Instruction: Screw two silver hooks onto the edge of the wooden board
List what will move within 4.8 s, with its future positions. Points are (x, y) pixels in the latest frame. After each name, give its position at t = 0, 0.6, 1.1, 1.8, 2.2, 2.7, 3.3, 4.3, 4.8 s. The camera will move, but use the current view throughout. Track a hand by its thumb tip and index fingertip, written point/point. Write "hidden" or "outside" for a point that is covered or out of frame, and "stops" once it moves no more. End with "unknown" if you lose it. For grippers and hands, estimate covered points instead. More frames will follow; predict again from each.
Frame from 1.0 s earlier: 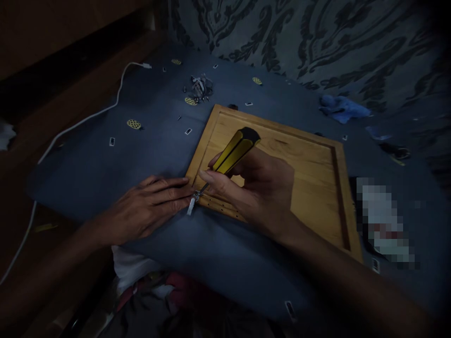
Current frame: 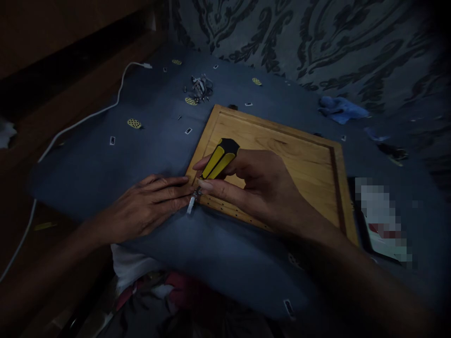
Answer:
yellow and black screwdriver: (215, 166) (196, 160) (189, 158) (193, 161) (193, 161) (193, 161) (193, 161) hidden hidden
left hand: (173, 208)/(192, 200) (174, 208)/(196, 198) (174, 206)/(195, 198) (172, 207)/(193, 200) (172, 208)/(196, 199) (170, 207)/(194, 202) (169, 175)/(184, 163) unknown

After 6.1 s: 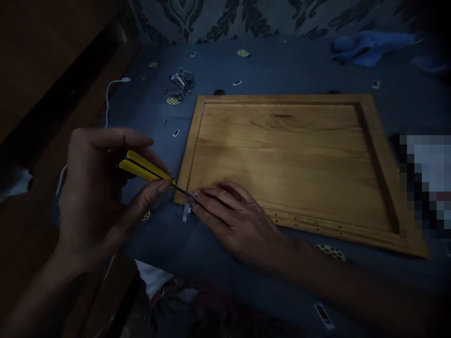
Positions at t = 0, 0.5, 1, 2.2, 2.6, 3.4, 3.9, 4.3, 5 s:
yellow and black screwdriver: (155, 173) (159, 174) (144, 177) hidden (152, 176) (159, 174) (150, 178) (158, 179) (157, 180)
left hand: (181, 182)/(155, 144) (180, 179)/(169, 156) (165, 185)/(143, 127) unknown

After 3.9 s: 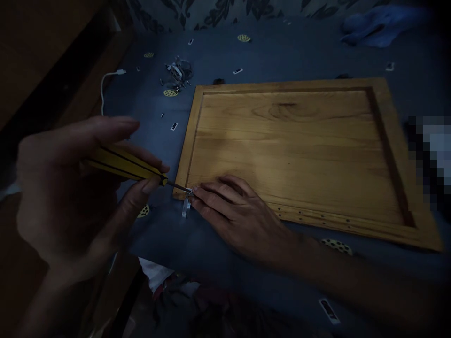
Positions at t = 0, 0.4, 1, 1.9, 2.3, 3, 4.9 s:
yellow and black screwdriver: (141, 171) (149, 172) (148, 173) (148, 173) (153, 167) (126, 174) (135, 175)
left hand: (158, 183)/(127, 114) (160, 187)/(147, 120) unknown

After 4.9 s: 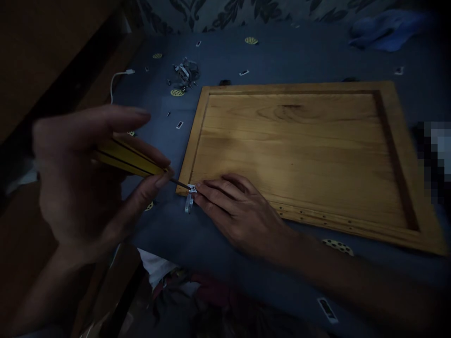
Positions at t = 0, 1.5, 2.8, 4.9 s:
yellow and black screwdriver: (144, 166) (146, 160) (175, 134) (239, 141)
left hand: (166, 178)/(135, 111) (175, 176)/(145, 119) (188, 115)/(169, 80) (183, 108)/(181, 114)

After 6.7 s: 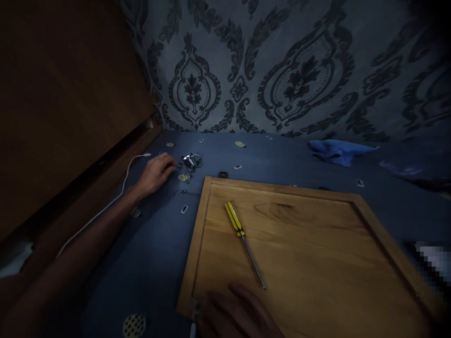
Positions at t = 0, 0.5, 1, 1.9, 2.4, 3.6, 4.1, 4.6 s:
left hand: (174, 167)/(175, 170) (182, 172)/(184, 173) (175, 188)/(176, 192) (170, 196)/(181, 195) (159, 209)/(175, 215) (152, 208)/(165, 210) (173, 169)/(170, 161) (178, 176)/(177, 169)

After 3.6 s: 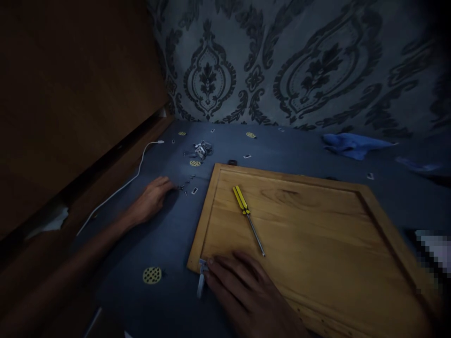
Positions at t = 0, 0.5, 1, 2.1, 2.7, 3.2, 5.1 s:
left hand: (166, 189)/(178, 192) (185, 157)/(183, 150) (189, 164)/(188, 158) (188, 161)/(186, 160) (187, 170)/(187, 164) (191, 164)/(190, 159) (198, 149)/(199, 145)
right hand: (219, 297)/(202, 275) (214, 288)/(203, 274) stops

